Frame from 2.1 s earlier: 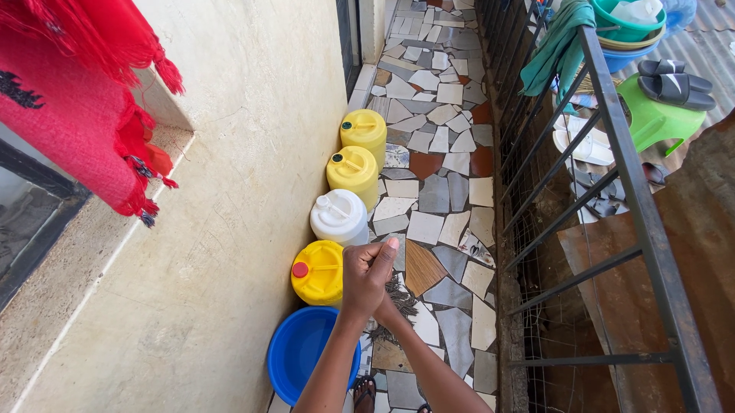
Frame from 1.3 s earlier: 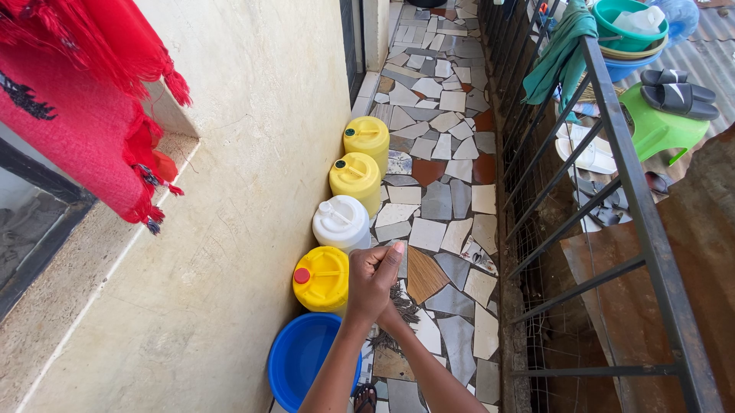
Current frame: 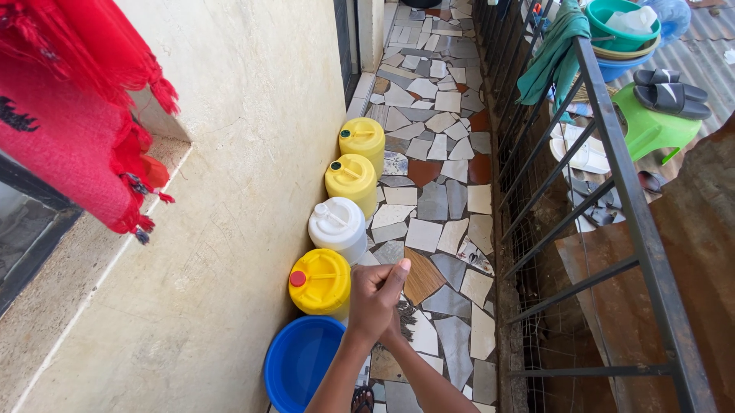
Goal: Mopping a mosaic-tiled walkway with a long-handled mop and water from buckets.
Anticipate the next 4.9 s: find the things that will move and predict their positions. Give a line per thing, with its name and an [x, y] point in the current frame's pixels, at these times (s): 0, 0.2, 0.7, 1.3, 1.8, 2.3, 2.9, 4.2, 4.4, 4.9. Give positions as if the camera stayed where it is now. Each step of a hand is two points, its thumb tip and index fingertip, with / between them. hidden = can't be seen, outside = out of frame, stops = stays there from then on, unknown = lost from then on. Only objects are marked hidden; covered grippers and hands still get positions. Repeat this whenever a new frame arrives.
wooden-handled string mop: [401, 318] [393, 297] [379, 279] [449, 283] [452, 371] [443, 349] [391, 296] [368, 319] [366, 319] [361, 320]
left hand: [402, 262]/[387, 298] [365, 254]/[358, 293] [354, 209]/[352, 238] [432, 223]/[423, 249] [463, 280]/[448, 299] [435, 299]/[402, 309] [382, 224]/[368, 250] [384, 225]/[371, 249] [383, 228]/[370, 251] [377, 224]/[366, 252]
right hand: [358, 306]/[364, 288] [353, 311]/[362, 302] [382, 299]/[376, 292] [443, 296]/[444, 293] [445, 396]/[445, 392] [402, 346]/[401, 339] [358, 280]/[360, 266] [354, 272]/[362, 262] [353, 273]/[361, 262] [349, 270]/[356, 258]

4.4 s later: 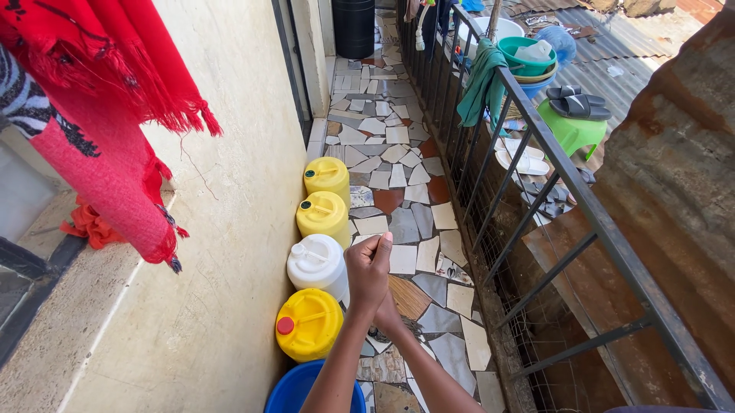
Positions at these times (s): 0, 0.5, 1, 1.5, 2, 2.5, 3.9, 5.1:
left hand: [388, 234]/[379, 259] [383, 231]/[376, 260] [394, 230]/[386, 261] [402, 230]/[392, 260] [388, 227]/[378, 256] [376, 222]/[369, 252] [382, 226]/[376, 254] [394, 226]/[386, 255]

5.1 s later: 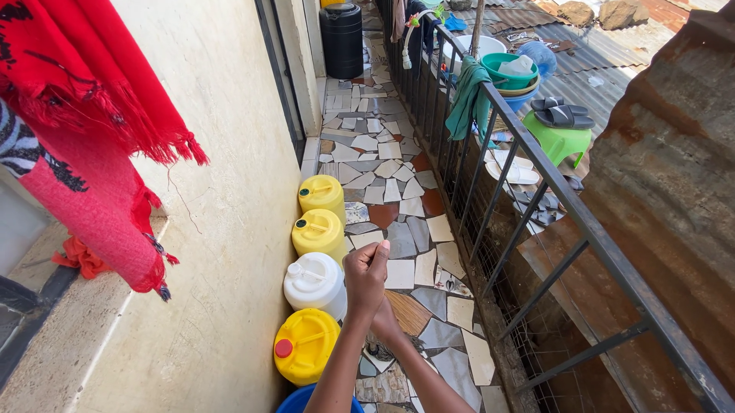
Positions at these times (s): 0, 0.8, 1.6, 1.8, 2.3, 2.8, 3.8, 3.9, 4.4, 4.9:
wooden-handled string mop: [378, 346] [379, 348] [405, 334] [401, 324] [397, 323] [395, 357] [470, 344] [477, 364] [468, 356] [398, 393]
left hand: [386, 242]/[378, 271] [377, 242]/[372, 270] [373, 239]/[369, 267] [365, 238]/[361, 267] [385, 299]/[383, 330] [362, 275]/[365, 305] [454, 257]/[450, 281] [454, 264]/[453, 288] [531, 342]/[491, 351] [410, 348]/[424, 386]
right hand: [353, 303]/[356, 293] [349, 305]/[352, 303] [348, 307]/[352, 310] [346, 308]/[350, 312] [360, 353]/[361, 350] [388, 385]/[387, 380] [458, 370]/[464, 363] [465, 394]/[472, 391] [438, 379]/[445, 382] outside/[377, 399]

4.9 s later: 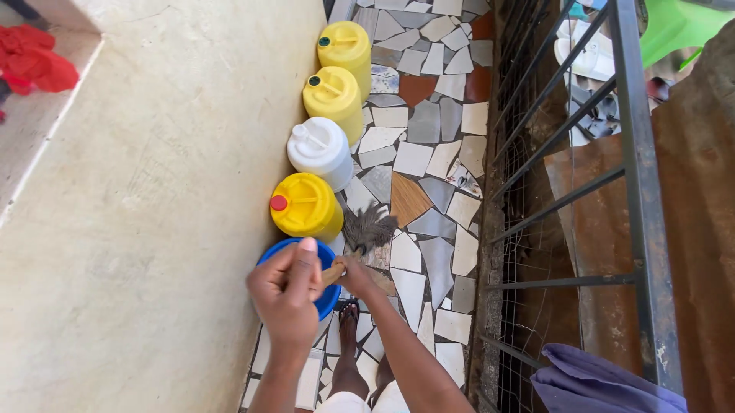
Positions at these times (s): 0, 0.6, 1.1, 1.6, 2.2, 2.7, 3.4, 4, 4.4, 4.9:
wooden-handled string mop: [335, 272] [377, 291] [348, 333] outside [378, 320] outside [320, 400] outside outside outside
left hand: [310, 243]/[316, 284] [349, 283]/[345, 329] [311, 385]/outside [228, 403]/outside [318, 365]/[308, 403] [340, 365]/[348, 396] outside outside outside outside
right hand: [330, 281]/[335, 268] [377, 282]/[379, 273] [346, 321]/[356, 314] [286, 404]/[295, 394] [377, 299]/[392, 294] [382, 402]/[393, 397] [343, 343]/[343, 341] outside outside [334, 394]/[344, 388]

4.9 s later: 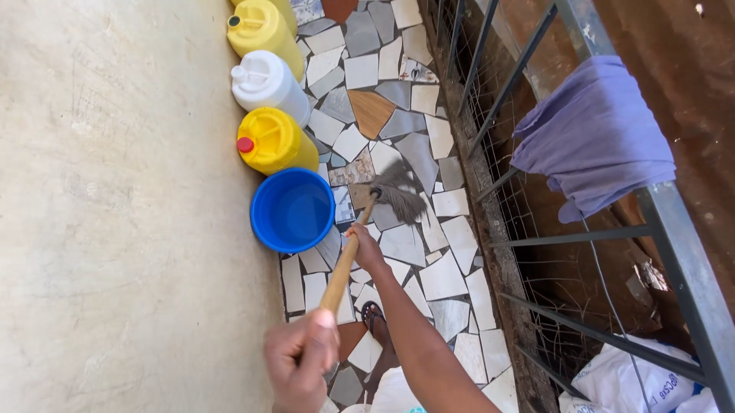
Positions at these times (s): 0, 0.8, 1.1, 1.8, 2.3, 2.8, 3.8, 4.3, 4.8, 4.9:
wooden-handled string mop: [349, 250] [439, 321] [473, 385] [439, 294] [396, 366] [471, 406] [246, 411] outside [274, 398] [274, 382]
left hand: [325, 327]/[313, 367] [375, 316]/[379, 367] [447, 310]/[447, 348] outside [295, 360]/[317, 410] outside outside unknown
right hand: [346, 244]/[352, 234] [433, 310]/[436, 296] [466, 390]/[467, 376] [413, 269]/[423, 265] [400, 354]/[400, 342] [422, 380]/[430, 374] [267, 344]/[264, 347] outside [282, 376]/[278, 376] [280, 351]/[277, 352]

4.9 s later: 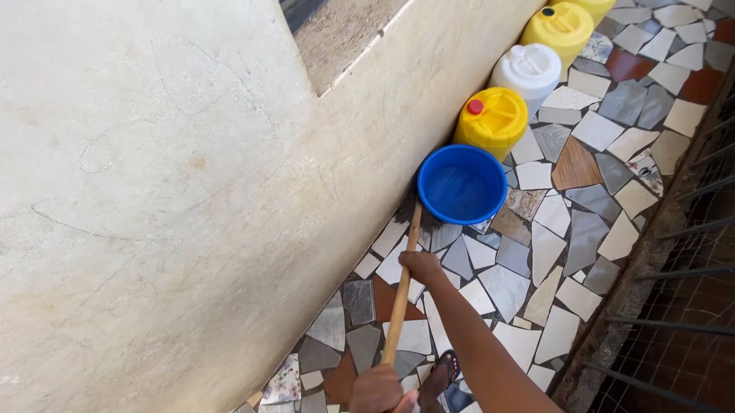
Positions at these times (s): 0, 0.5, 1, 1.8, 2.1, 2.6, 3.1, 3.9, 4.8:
wooden-handled string mop: [404, 283] [357, 268] [375, 345] [369, 328] [342, 347] [401, 403] [536, 393] outside outside
left hand: [400, 394]/[376, 404] [308, 300]/[299, 338] [304, 299]/[279, 341] outside outside [362, 412]/outside outside outside outside
right hand: [406, 267]/[404, 265] [361, 266]/[366, 252] [388, 338]/[387, 327] [362, 295]/[372, 301] [326, 331]/[337, 325] [395, 398]/[386, 386] [512, 364]/[514, 360] [299, 403]/[302, 397] outside

